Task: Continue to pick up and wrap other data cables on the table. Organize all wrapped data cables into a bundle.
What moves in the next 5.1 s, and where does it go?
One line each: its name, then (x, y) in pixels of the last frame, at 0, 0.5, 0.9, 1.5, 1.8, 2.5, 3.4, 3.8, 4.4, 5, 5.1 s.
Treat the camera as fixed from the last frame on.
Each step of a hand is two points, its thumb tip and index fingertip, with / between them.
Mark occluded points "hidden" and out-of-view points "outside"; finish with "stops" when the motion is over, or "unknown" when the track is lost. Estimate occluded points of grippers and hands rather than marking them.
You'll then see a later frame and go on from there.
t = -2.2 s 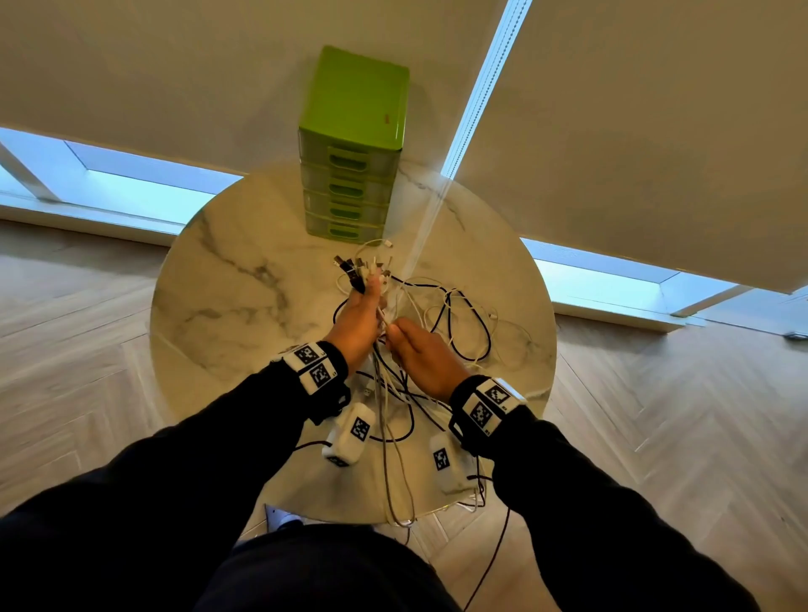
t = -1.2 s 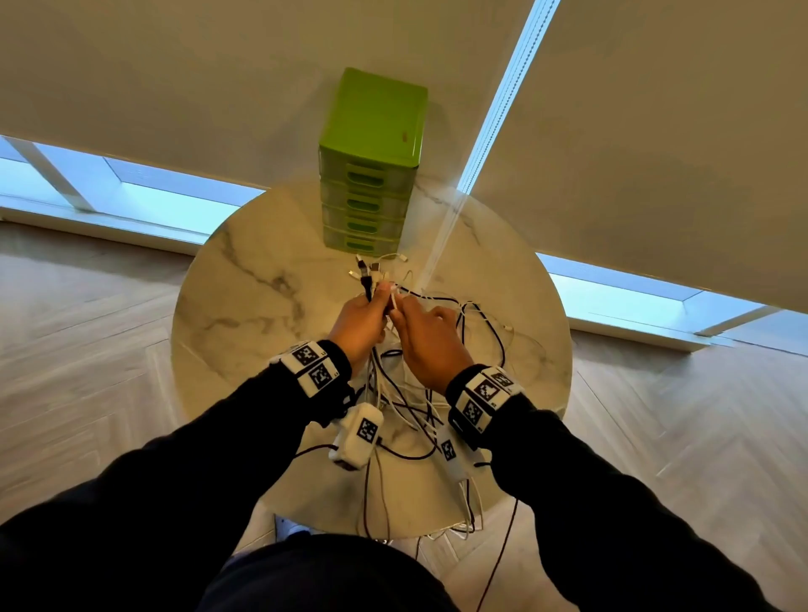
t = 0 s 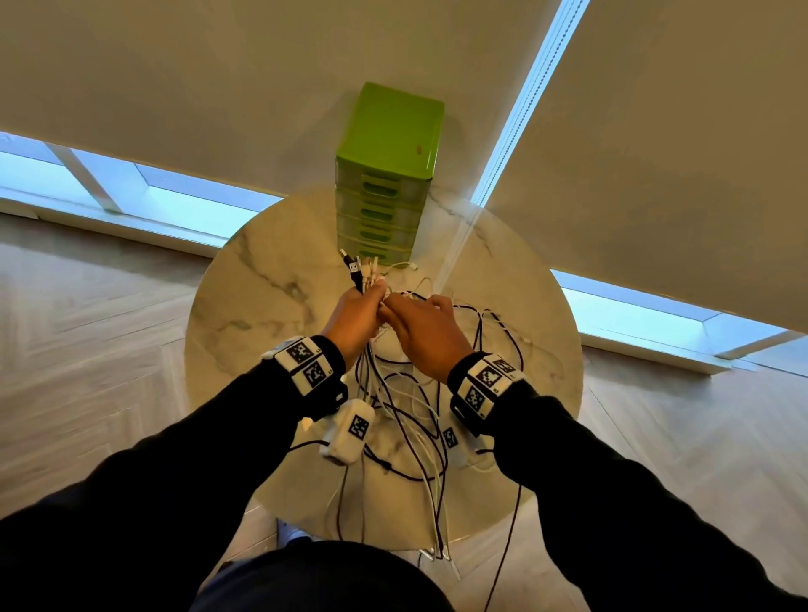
bundle of black and white data cables: (367, 358) (323, 331) (361, 374) (319, 355) (298, 341) (354, 340) (496, 435) (495, 453) (497, 423) (493, 416) (500, 423)
white data cable: (410, 372) (414, 321) (405, 357) (403, 328) (400, 335) (418, 336) (587, 477) (551, 459) (548, 459) (574, 479) (543, 490)
left hand: (382, 275)/(383, 309) (310, 235)/(320, 233) (376, 286)/(383, 304) (325, 244)/(335, 250) (299, 226)/(309, 226) (383, 240)/(398, 232) (563, 387)/(566, 364) (570, 407)/(568, 378) (554, 357)/(560, 363) (540, 340)/(541, 366) (552, 348)/(542, 373)
right hand: (388, 308)/(381, 315) (440, 340)/(449, 359) (389, 303)/(395, 325) (421, 342)/(431, 363) (441, 330)/(449, 360) (416, 303)/(411, 315) (596, 512)/(585, 516) (517, 465)/(532, 457) (571, 451)/(565, 440) (569, 481)/(573, 497) (546, 503)/(569, 485)

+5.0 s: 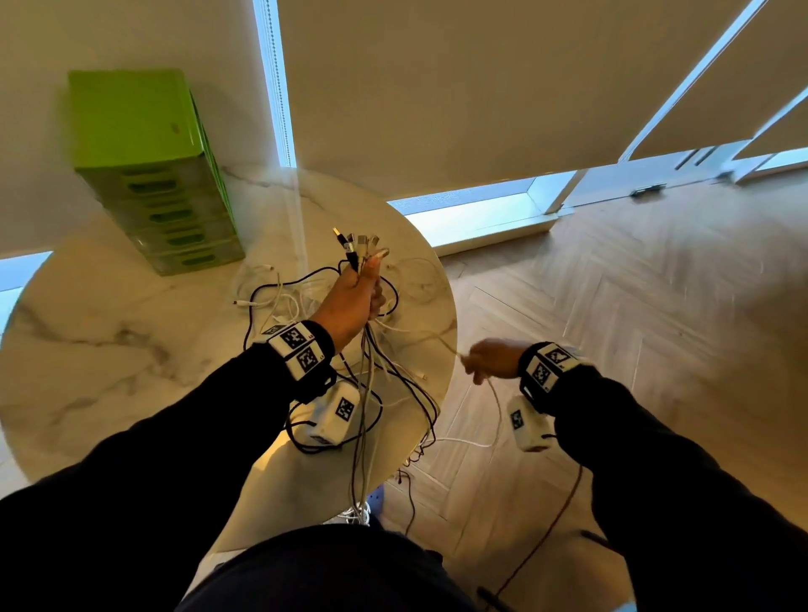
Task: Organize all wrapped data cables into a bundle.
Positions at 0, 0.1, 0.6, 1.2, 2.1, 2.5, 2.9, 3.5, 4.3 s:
bundle of black and white data cables: (369, 341) (376, 343) (390, 329) (355, 328) (247, 340) (239, 346) (243, 358) (240, 371) (245, 388)
white data cable: (457, 353) (434, 374) hidden hidden hidden hidden hidden hidden hidden
white data cable: hidden hidden hidden hidden (277, 313) (277, 313) (277, 313) (279, 324) (247, 338)
left hand: (374, 257)/(385, 277) (385, 258)/(387, 282) (383, 243)/(380, 275) (324, 209)/(331, 216) (182, 252)/(179, 262) (186, 269)/(181, 276) (193, 289)/(186, 299) (206, 302)/(194, 317) (231, 315)/(224, 326)
right hand: (458, 357)/(469, 368) (449, 384)/(464, 362) (408, 389)/(434, 403) (378, 451)/(397, 442) (304, 384)/(307, 373) (292, 323)/(309, 337) (293, 361)/(303, 343) (289, 333)/(302, 339) (242, 318)/(250, 321)

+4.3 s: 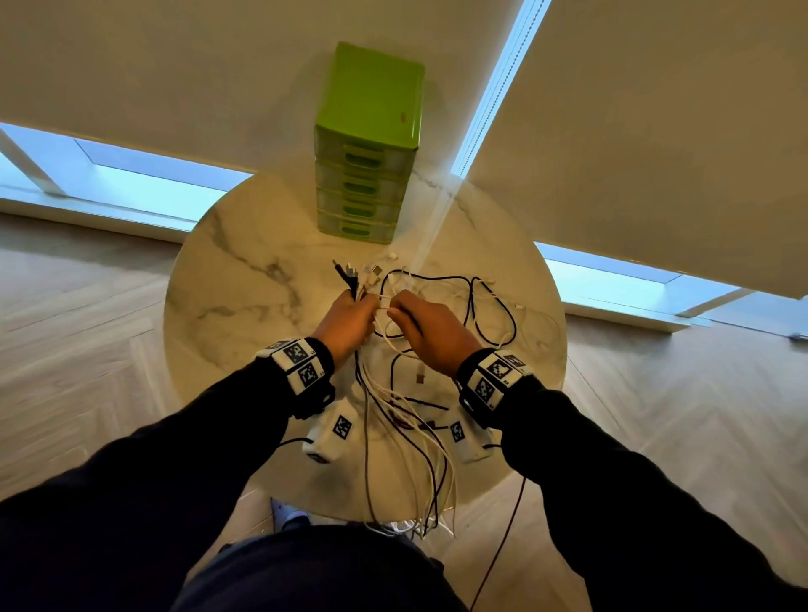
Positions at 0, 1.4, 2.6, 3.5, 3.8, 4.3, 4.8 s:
bundle of black and white data cables: (362, 371) (345, 326) (329, 316) (339, 338) (312, 320) (339, 351) (320, 335)
white data cable: (389, 331) (399, 324) (392, 305) (378, 300) (375, 296) stops
left hand: (378, 300)/(371, 309) (346, 214)/(359, 225) (311, 212)/(317, 231) (345, 236)/(358, 254) (296, 216)/(308, 229) (367, 250)/(373, 277) (328, 229)/(336, 254)
right hand: (391, 310)/(393, 314) (436, 344)/(441, 358) (430, 337)/(433, 353) (391, 312)/(397, 328) (413, 324)/(420, 344) (381, 273)/(379, 288) (392, 308)/(398, 334)

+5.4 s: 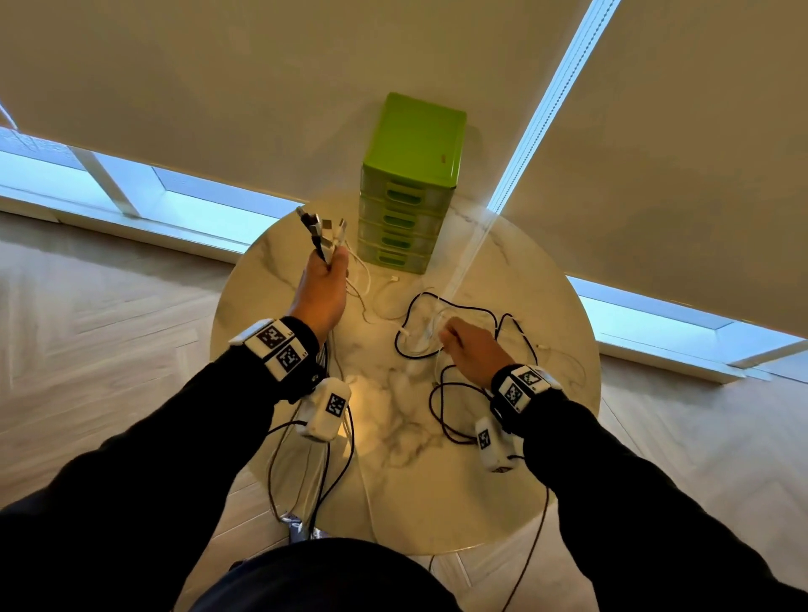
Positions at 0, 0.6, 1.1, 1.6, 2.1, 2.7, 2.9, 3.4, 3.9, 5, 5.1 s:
bundle of black and white data cables: (327, 351) (430, 381) (517, 431) (516, 433) (523, 440) (521, 425) (517, 426) (375, 394) (174, 312) (374, 316) (399, 327)
white data cable: (364, 300) (489, 339) (560, 450) (638, 442) (576, 423) (576, 525) (561, 518) hidden hidden hidden hidden
left hand: (339, 243)/(346, 263) (498, 281)/(496, 282) (581, 353)/(579, 370) (585, 355)/(583, 370) (599, 366)/(595, 390) (567, 339)/(573, 364) (573, 352)/(561, 384) (367, 315)/(403, 336) (153, 301)/(144, 298) (380, 265)/(393, 304) (405, 268)/(417, 308)
right hand: (441, 332)/(449, 345) (499, 323)/(494, 334) (573, 481)/(573, 467) (635, 460)/(627, 480) (557, 427)/(561, 417) (586, 543)/(596, 540) (525, 436)/(539, 391) (356, 325)/(352, 334) (194, 268)/(210, 277) (351, 338)/(364, 334) (382, 343)/(390, 346)

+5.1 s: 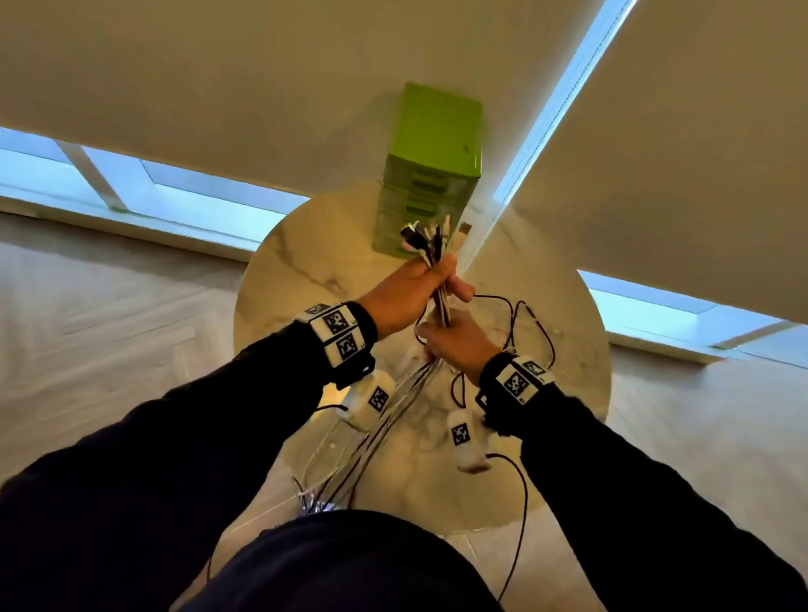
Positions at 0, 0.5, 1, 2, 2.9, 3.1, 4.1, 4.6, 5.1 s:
bundle of black and white data cables: (441, 313) (440, 351) (475, 364) (481, 364) (443, 370) (435, 349) (424, 331) (400, 347) (406, 321)
white data cable: hidden (489, 349) (489, 349) (489, 349) (445, 328) (446, 335) (423, 331) (450, 263) (430, 310)
left hand: (450, 255)/(463, 294) (470, 276)/(462, 294) (506, 301)/(503, 317) (508, 300)/(506, 316) (473, 282)/(473, 310) (451, 262)/(457, 289) (429, 253)/(438, 276) (436, 248)/(441, 272) (426, 233)/(428, 258)
right hand: (419, 330)/(429, 332) (466, 365)/(471, 366) (526, 373)/(519, 355) (572, 338)/(588, 327) (469, 326)/(477, 341) (474, 346)/(480, 378) (447, 331)/(453, 354) (480, 278)/(483, 297) (458, 321)/(467, 349)

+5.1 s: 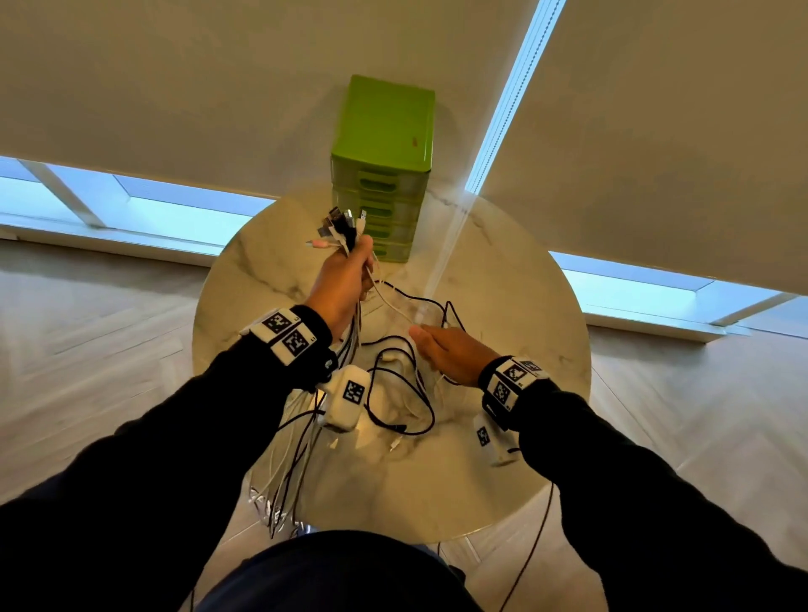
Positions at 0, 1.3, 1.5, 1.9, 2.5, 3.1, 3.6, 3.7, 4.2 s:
bundle of black and white data cables: (352, 331) (474, 377) (501, 403) (526, 411) (525, 406) (508, 393) (561, 420) (567, 417) (592, 359)
white data cable: (398, 312) (536, 390) (544, 451) (601, 461) (649, 426) (607, 379) hidden hidden hidden
left hand: (367, 236)/(370, 263) (523, 291)/(520, 301) (560, 326)/(557, 334) (590, 341)/(585, 350) (582, 334)/(583, 358) (559, 318)/(568, 344) (635, 354)/(621, 383) (633, 347)/(621, 377) (589, 266)/(589, 292)
right hand: (412, 325)/(423, 354) (561, 430)/(556, 424) (554, 478)/(558, 453) (595, 484)/(605, 496) (639, 449)/(626, 461) (605, 396)/(592, 409) (518, 416)/(507, 395) (526, 411)/(519, 436) (579, 412)/(594, 433)

